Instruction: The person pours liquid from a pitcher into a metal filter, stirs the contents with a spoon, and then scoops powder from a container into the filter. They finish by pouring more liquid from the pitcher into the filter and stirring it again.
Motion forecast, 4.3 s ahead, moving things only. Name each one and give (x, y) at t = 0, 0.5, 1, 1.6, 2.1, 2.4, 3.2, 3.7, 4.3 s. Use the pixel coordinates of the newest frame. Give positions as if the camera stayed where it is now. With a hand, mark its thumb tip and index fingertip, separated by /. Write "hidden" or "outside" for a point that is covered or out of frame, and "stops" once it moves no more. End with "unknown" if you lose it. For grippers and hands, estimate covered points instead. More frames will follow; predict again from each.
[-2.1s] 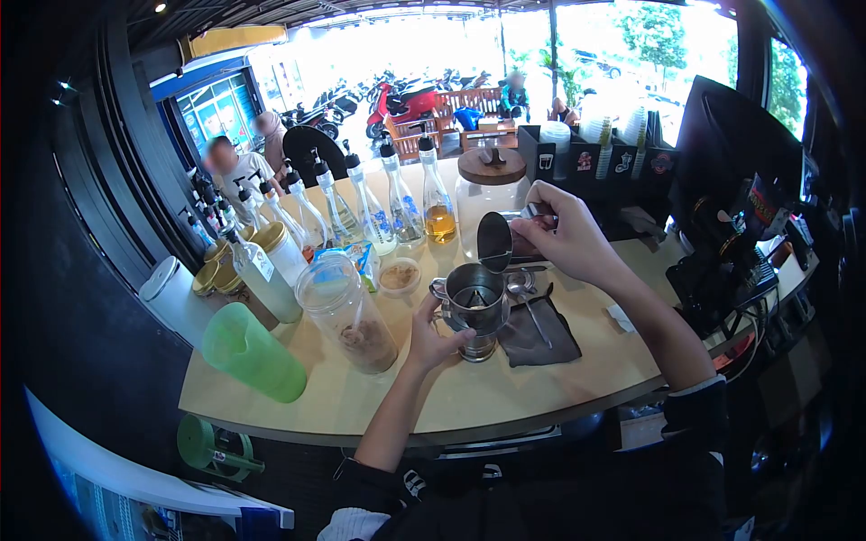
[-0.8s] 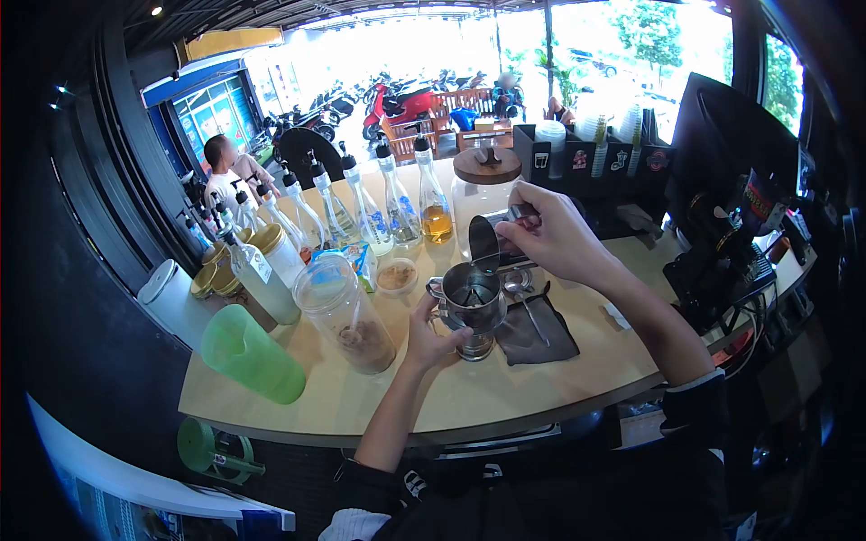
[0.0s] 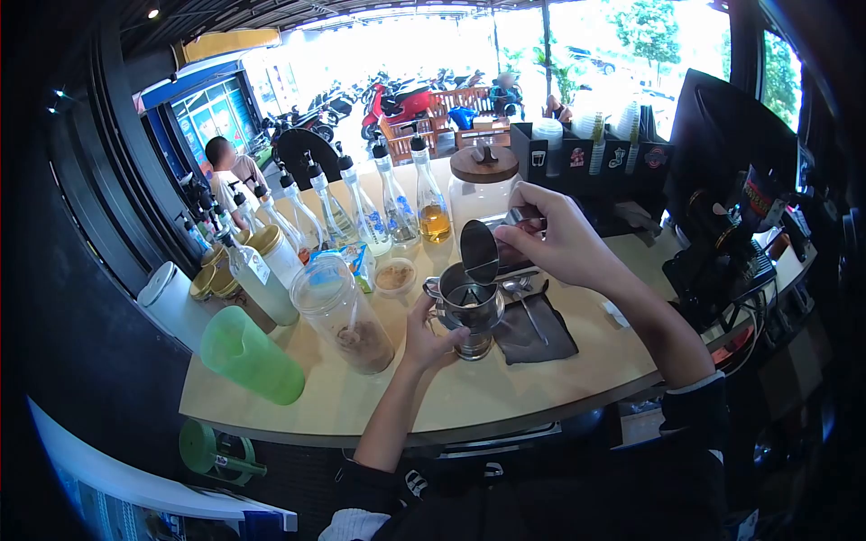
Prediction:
steel pitcher: (490, 249) (531, 242) (569, 273) (563, 274) (572, 274) stops
metal coffee filter: (470, 295) (469, 295) (469, 295) (470, 295) (469, 295) (471, 293) (513, 270) stops
glass mug: (472, 342) (472, 342) (472, 343) (473, 343) (473, 343) (474, 341) (507, 316) stops
long metal spoon: (529, 316) (529, 316) (529, 316) (529, 316) (529, 316) (529, 316) (564, 309) (563, 310) (557, 313)
left hand: (468, 327)/(449, 282) (470, 331)/(448, 281) (479, 341)/(454, 281) (479, 340)/(453, 282) (480, 341)/(451, 282) (480, 338)/(454, 284) (517, 312)/(492, 262) (487, 322)/(450, 269) (380, 331)/(320, 303)
right hand: (499, 230)/(522, 217) (541, 220)/(559, 221) (586, 246)/(595, 255) (590, 262)/(591, 271) (552, 322)/(556, 307) (553, 324)/(551, 316) (592, 317)/(588, 310) (587, 312)/(591, 308) (365, 318)/(355, 300)

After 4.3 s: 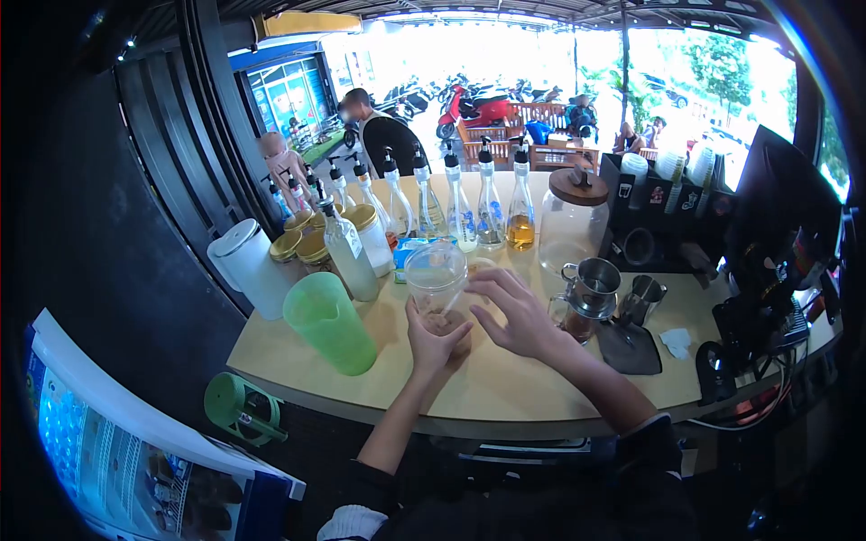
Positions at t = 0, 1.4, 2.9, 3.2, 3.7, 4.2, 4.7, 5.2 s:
clear plastic powder container: (440, 293) (488, 326) (490, 327) (492, 312) (487, 295) stops
left hand: (471, 320)/(416, 285) (509, 338)/(477, 292) (508, 339)/(475, 294) (506, 334)/(470, 284) (499, 324)/(459, 275) unknown
right hand: (476, 304)/(473, 287) (506, 347)/(506, 339) (494, 344)/(495, 344) (503, 340)/(501, 339) (520, 306)/(508, 298) (538, 302)/(526, 298) stops

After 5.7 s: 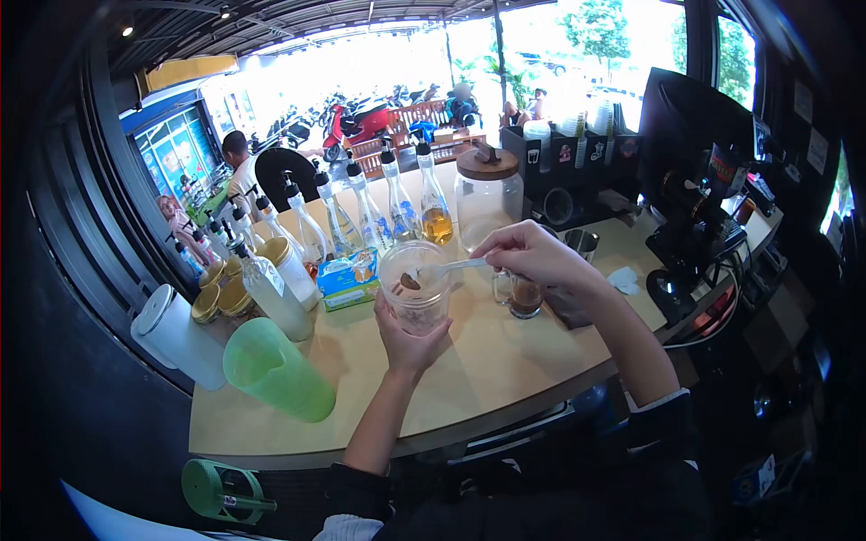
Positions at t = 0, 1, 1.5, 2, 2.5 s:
white plastic spoon: (444, 269) (452, 225) (530, 221) (579, 222) (567, 223)
left hand: (450, 316)/(389, 281) (444, 313)/(388, 277) (489, 305)/(458, 285) (538, 275)/(502, 235) (533, 279)/(502, 246)
right hand: (489, 257)/(475, 255) (494, 210)/(479, 212) (570, 211)/(556, 211) (613, 219)/(601, 217) (599, 222)/(587, 218)

